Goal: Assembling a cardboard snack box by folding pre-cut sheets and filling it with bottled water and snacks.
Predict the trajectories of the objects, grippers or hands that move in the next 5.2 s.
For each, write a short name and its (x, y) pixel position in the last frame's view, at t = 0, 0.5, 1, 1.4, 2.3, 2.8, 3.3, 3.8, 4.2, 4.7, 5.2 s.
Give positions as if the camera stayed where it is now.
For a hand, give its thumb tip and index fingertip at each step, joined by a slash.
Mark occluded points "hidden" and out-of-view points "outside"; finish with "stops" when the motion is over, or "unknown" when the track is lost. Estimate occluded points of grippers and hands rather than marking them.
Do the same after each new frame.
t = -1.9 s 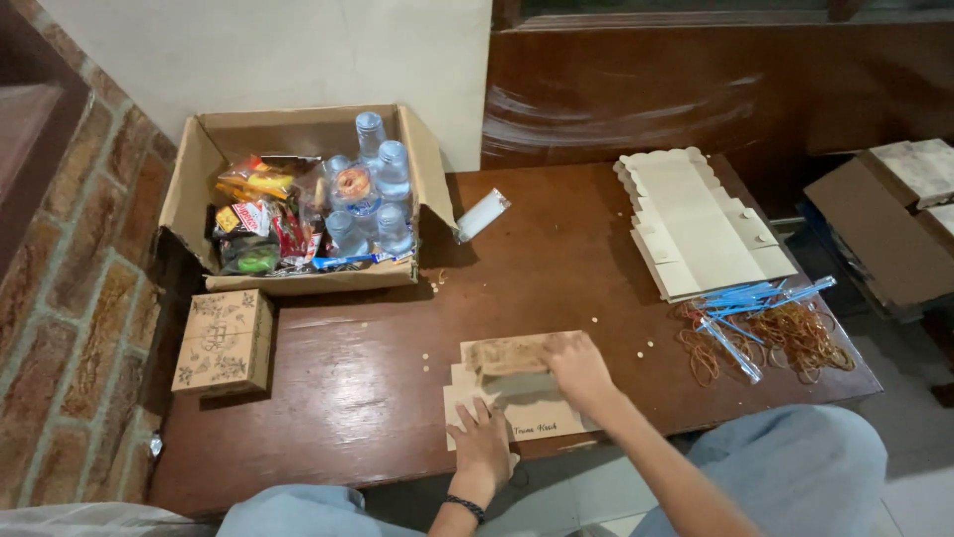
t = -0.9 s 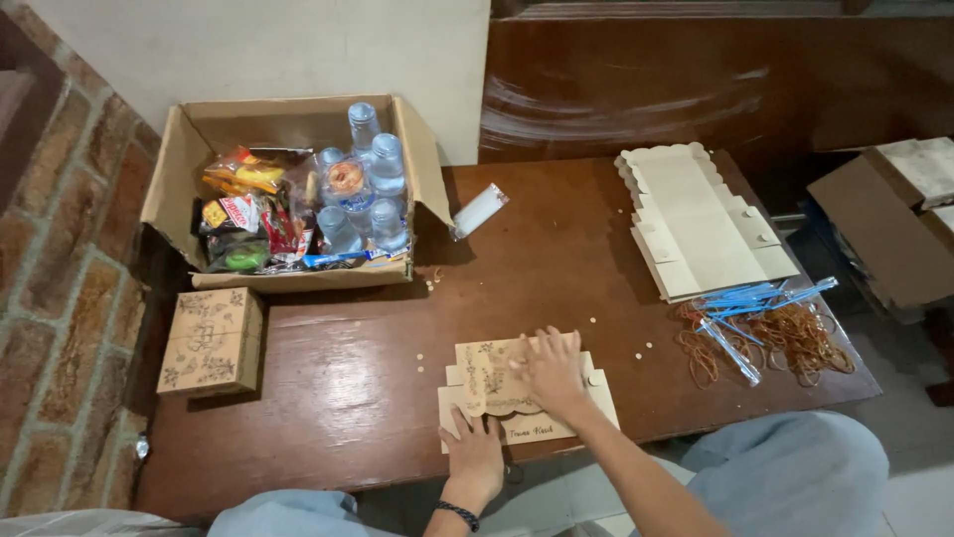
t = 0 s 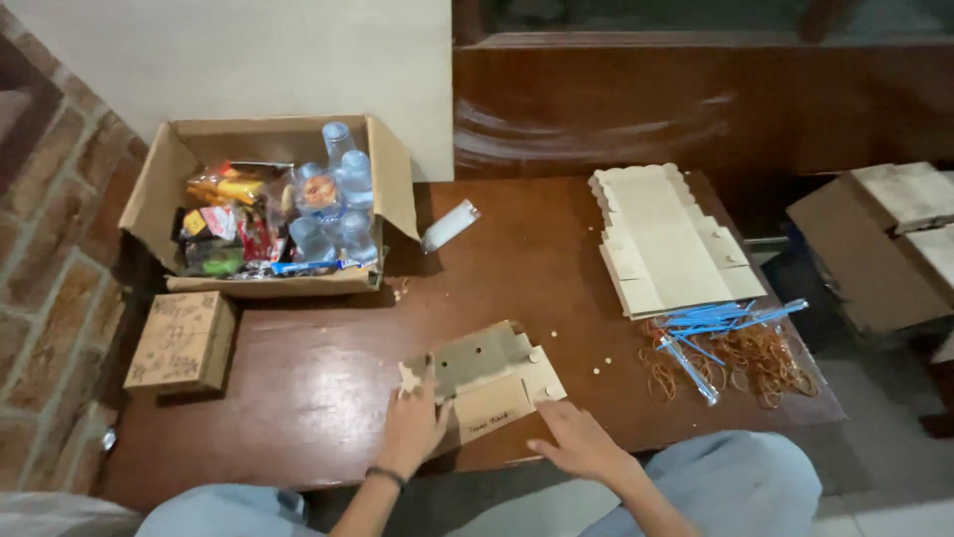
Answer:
brown die-cut cardboard snack box with scalloped lid: (477, 379) (467, 359) (452, 355) (451, 354) (452, 353) (449, 353) (442, 370) stops
left hand: (449, 400)/(430, 356) (455, 378)/(428, 341) (436, 431)/(439, 438) (443, 450)/(417, 412) (452, 437)/(468, 415) (446, 441)/(454, 432) (452, 449)/(457, 435) (477, 438)/(470, 426) (486, 441)/(479, 422) (492, 450)/(487, 424) (490, 448)/(487, 421)
right hand: (531, 441)/(535, 404) (515, 422)/(521, 386) (510, 398)/(515, 385) (496, 426)/(510, 428) (488, 432)/(505, 436) (480, 433)/(508, 443) (498, 420)/(506, 432) (519, 418)/(537, 398) (509, 414)/(515, 424) (502, 413)/(513, 432) (498, 416)/(510, 433)

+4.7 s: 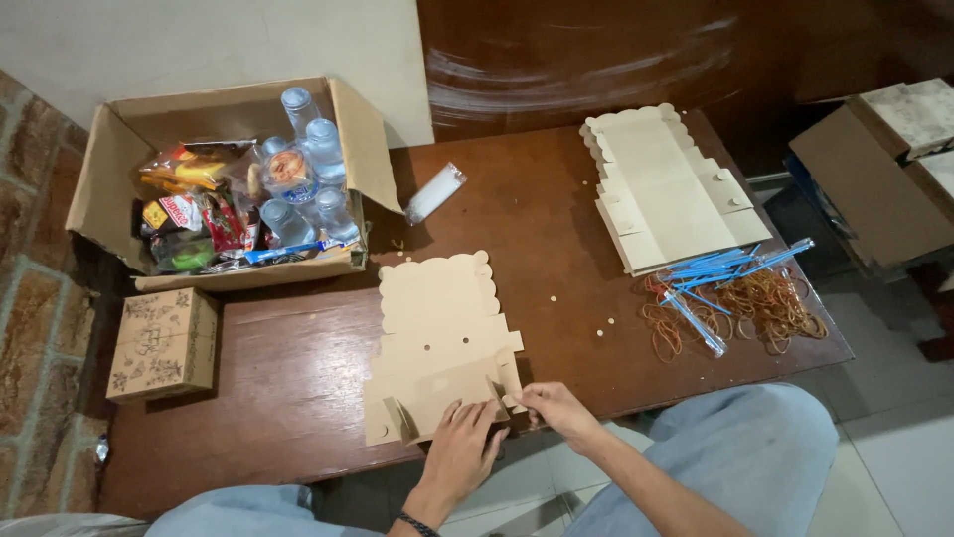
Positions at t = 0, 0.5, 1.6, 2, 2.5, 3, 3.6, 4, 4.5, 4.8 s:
brown die-cut cardboard snack box with scalloped lid: (446, 352) (449, 354) (446, 355) (447, 355) (443, 351) (443, 352) (444, 351) (450, 352) (475, 333) (478, 336)
left hand: (504, 431)/(498, 404) (502, 430)/(497, 402) (495, 427)/(498, 401) (497, 427)/(501, 402) (497, 438)/(504, 407) (502, 437)/(505, 408) (511, 443)/(508, 410) (507, 454)/(501, 409) (453, 407)/(441, 372) (454, 403)/(434, 371)
right hand: (513, 393)/(525, 411) (509, 396)/(522, 413) (504, 404)/(515, 418) (503, 405)/(509, 415) (507, 403)/(504, 408) (508, 405)/(506, 411) (511, 395)/(507, 411) (523, 403)/(526, 415) (522, 391)/(523, 354) (489, 422)/(499, 429)

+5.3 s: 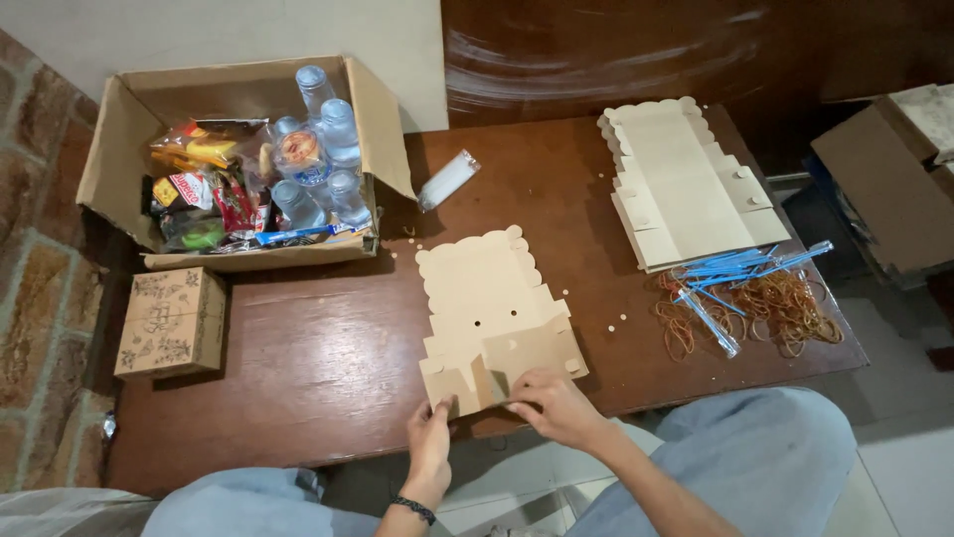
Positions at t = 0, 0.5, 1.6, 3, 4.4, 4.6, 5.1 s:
brown die-cut cardboard snack box with scalloped lid: (495, 327) (503, 331) (500, 330) (499, 332) (482, 344) stops
left hand: (449, 397)/(452, 394) (485, 406)/(486, 417) (486, 402)/(493, 406) (485, 410)/(492, 416) (447, 404)/(434, 374) (447, 415)/(429, 372) (434, 382)/(393, 357)
right hand: (507, 407)/(511, 407) (492, 429)/(496, 418) (496, 416)/(496, 419) (499, 418)/(492, 409) (525, 381)/(537, 342) (530, 378)/(555, 335) (543, 365)/(564, 323)

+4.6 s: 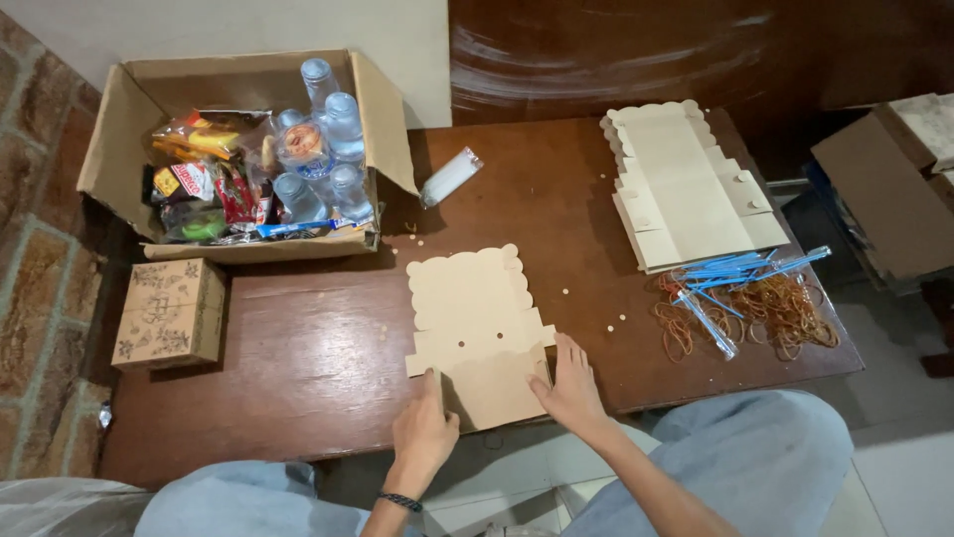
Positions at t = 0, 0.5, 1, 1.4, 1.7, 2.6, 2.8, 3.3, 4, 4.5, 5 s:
brown die-cut cardboard snack box with scalloped lid: (480, 345) (481, 342) (483, 347) (487, 343) (489, 344) (499, 361) stops
left hand: (447, 413)/(430, 369) (434, 380)/(393, 354) (438, 358)/(449, 353) (427, 314)/(412, 305) (433, 320)/(440, 320) (499, 352)/(496, 344) (543, 354)/(537, 372) (532, 352)/(535, 368) (533, 356)/(535, 376) (541, 357)/(543, 377) (543, 350)/(548, 365)
right hand: (531, 378)/(556, 335) (544, 366)/(565, 324) (536, 387)/(521, 346) (543, 379)/(518, 356) (543, 377)/(517, 350) (536, 377)/(524, 334) (544, 371)/(528, 359) (543, 367)/(534, 368) (552, 357)/(552, 379) stops

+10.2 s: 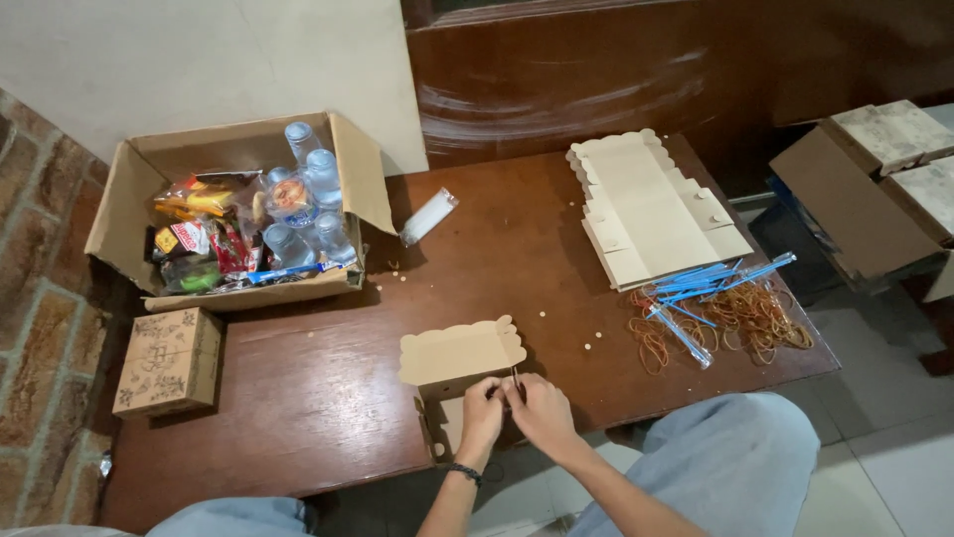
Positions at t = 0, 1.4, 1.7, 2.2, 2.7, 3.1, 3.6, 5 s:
brown die-cut cardboard snack box with scalloped lid: (468, 386) (475, 385) (477, 382) (478, 380) (489, 380) stops
left hand: (502, 385)/(513, 393) (595, 529)/(571, 501) (431, 403)/(416, 400) (435, 401)/(435, 416) (442, 413)/(442, 426) (434, 403)/(444, 402) (435, 402)/(447, 405) (441, 404)/(452, 413)
right hand: (509, 382)/(518, 401) (520, 380)/(534, 394) (520, 373)/(536, 392) (497, 375)/(494, 354) (457, 412)/(448, 389) (454, 423)/(447, 402) (451, 432)/(451, 397) (448, 442)/(446, 394)

